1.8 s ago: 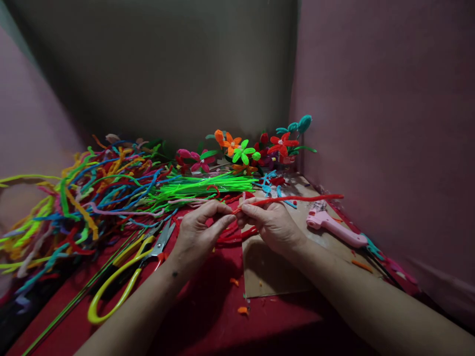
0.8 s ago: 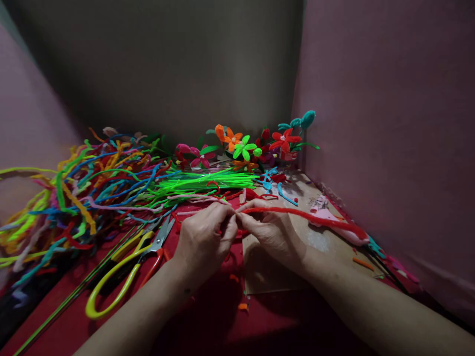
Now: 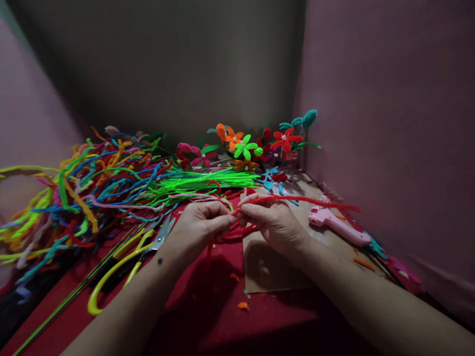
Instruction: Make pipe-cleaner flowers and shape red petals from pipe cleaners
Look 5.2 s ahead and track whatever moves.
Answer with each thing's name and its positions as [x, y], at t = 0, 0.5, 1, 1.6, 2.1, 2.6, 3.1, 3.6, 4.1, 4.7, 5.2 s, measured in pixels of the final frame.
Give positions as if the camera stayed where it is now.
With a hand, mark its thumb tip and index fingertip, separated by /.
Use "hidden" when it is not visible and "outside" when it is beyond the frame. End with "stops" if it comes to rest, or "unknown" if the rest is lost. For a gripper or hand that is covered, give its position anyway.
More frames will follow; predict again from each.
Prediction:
red pipe cleaner: [261, 199] [253, 200] [245, 198] [260, 183] [249, 189] [236, 207] [223, 210] [218, 203] [240, 193] [232, 214] [231, 206]
left hand: [238, 217]/[232, 229] [231, 205]/[236, 204] [225, 194]/[237, 200] [211, 191]/[228, 193] [203, 186]/[214, 192] [219, 190]/[229, 198] [199, 183]/[206, 194] [191, 185]/[195, 192] [187, 183]/[193, 185] [231, 199]/[233, 206] [237, 207]/[233, 207]
right hand: [246, 207]/[243, 208] [254, 193]/[254, 198] [258, 189]/[260, 193] [256, 190]/[260, 196] [251, 198]/[254, 200] [240, 210]/[236, 219] [236, 218]/[237, 221] [234, 230]/[221, 228] [260, 189]/[245, 200] [247, 200]/[242, 201] [237, 212]/[234, 220]

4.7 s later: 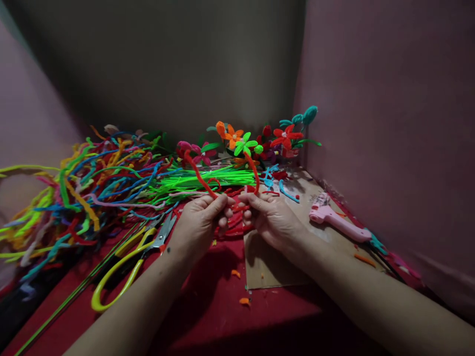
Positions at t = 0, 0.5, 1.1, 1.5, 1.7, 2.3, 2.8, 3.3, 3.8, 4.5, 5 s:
red pipe cleaner: [232, 212] [232, 203] [231, 198] [226, 197] [227, 196] [220, 203] [213, 198] [227, 199] [223, 196] [218, 196] [217, 196]
left hand: [231, 196]/[233, 204] [237, 204]/[233, 204] [241, 211]/[239, 218] [237, 206]/[238, 208] [238, 209]/[239, 208] [222, 192]/[223, 193] [212, 187]/[211, 184] [221, 195]/[221, 193] [234, 204]/[229, 209] [228, 199]/[225, 210] [228, 198]/[225, 209]
right hand: [247, 197]/[242, 199] [237, 209]/[235, 217] [233, 227]/[230, 236] [235, 218]/[235, 223] [236, 218]/[238, 220] [233, 226]/[241, 227] [234, 225]/[242, 227] [234, 219]/[242, 221] [236, 224]/[245, 228] [234, 223]/[233, 233] [234, 226]/[238, 233]

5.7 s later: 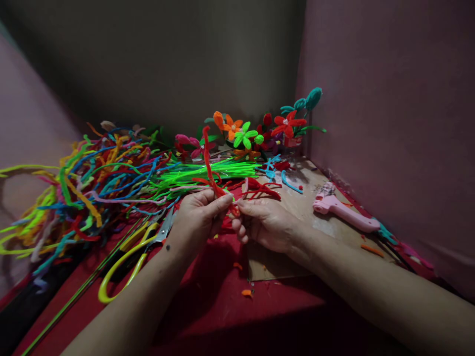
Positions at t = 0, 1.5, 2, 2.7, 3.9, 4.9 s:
red pipe cleaner: [218, 192] [220, 191] [230, 192] [232, 188] [228, 183] [239, 200]
left hand: [233, 197]/[222, 215] [235, 197]/[232, 197] [237, 199]/[233, 210] [236, 199]/[233, 202] [234, 194]/[224, 198] [236, 205]/[234, 213]
right hand: [236, 203]/[237, 216] [234, 221]/[235, 222] [238, 212]/[241, 214] [237, 210]/[241, 213] [241, 193]/[241, 205] [240, 214]/[244, 218]

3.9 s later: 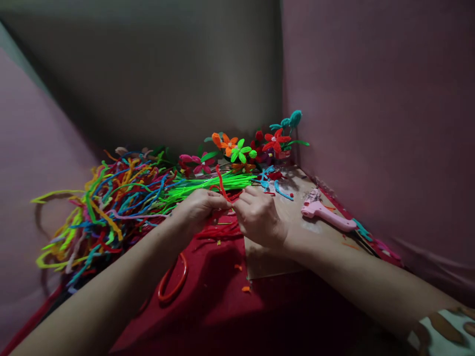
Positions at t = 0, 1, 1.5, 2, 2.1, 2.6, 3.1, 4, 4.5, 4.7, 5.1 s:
red pipe cleaner: [226, 197] [235, 211] [222, 224] [234, 204] [235, 203] [239, 207] [239, 209] [239, 210] [242, 206] [241, 208] [239, 215]
left hand: [232, 206]/[224, 210] [232, 216]/[232, 222] [236, 213]/[219, 225] [231, 213]/[229, 218] [229, 216]/[231, 219] [232, 216]/[230, 225] [236, 212]/[234, 222] [240, 210]/[239, 214] [242, 208]/[242, 210] [243, 207]/[241, 209] [238, 206]/[234, 213]
right hand: [237, 204]/[238, 215] [236, 222]/[239, 225] [243, 217]/[243, 229] [240, 213]/[240, 220] [241, 212]/[241, 220] [242, 215]/[240, 221] [243, 209]/[238, 215] [244, 210]/[241, 217] [243, 209]/[242, 214] [241, 211]/[241, 214] [239, 220]/[238, 222]

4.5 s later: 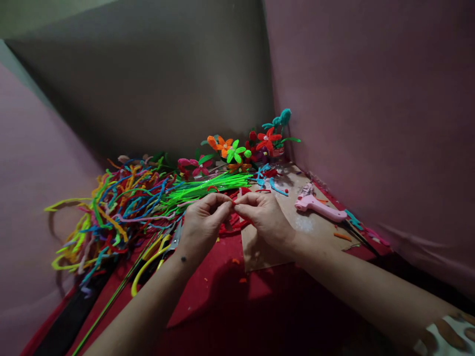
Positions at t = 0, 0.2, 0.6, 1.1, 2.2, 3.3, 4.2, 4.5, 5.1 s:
red pipe cleaner: [233, 204] [232, 205] [232, 212] [225, 209] [222, 216] [227, 225] [233, 209] [238, 208] [233, 206]
left hand: [233, 205]/[234, 207] [234, 204]/[233, 206] [230, 204]/[227, 210] [224, 201]/[224, 207] [220, 203]/[218, 213] [223, 204]/[223, 209] [226, 210]/[227, 198] [234, 222]/[241, 218] [226, 213]/[231, 212]
right hand: [234, 206]/[233, 211] [232, 207]/[232, 210] [232, 216]/[231, 219] [226, 214]/[229, 218] [224, 218]/[223, 219] [221, 221]/[223, 229] [232, 199]/[233, 199] [235, 198]/[239, 197] [233, 202]/[237, 205]

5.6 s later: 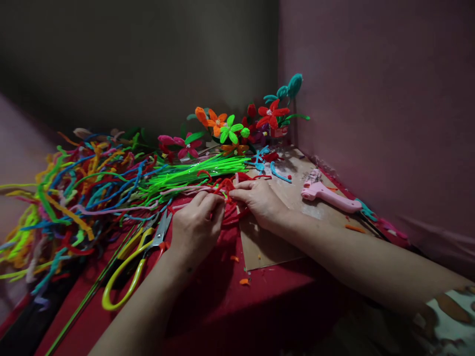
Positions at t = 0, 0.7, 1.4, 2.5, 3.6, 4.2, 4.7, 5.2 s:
left hand: [223, 205]/[225, 205] [225, 208]/[224, 215] [223, 211]/[223, 217] [220, 204]/[222, 200] [229, 211]/[225, 212] [225, 198]/[226, 200] [225, 204]/[229, 206] [225, 208]/[222, 216]
right hand: [232, 196]/[241, 202] [232, 199]/[230, 206] [234, 204]/[228, 209] [232, 203]/[226, 202] [226, 209]/[226, 207] [232, 199]/[240, 198] [232, 202]/[221, 190] [232, 200]/[233, 207]

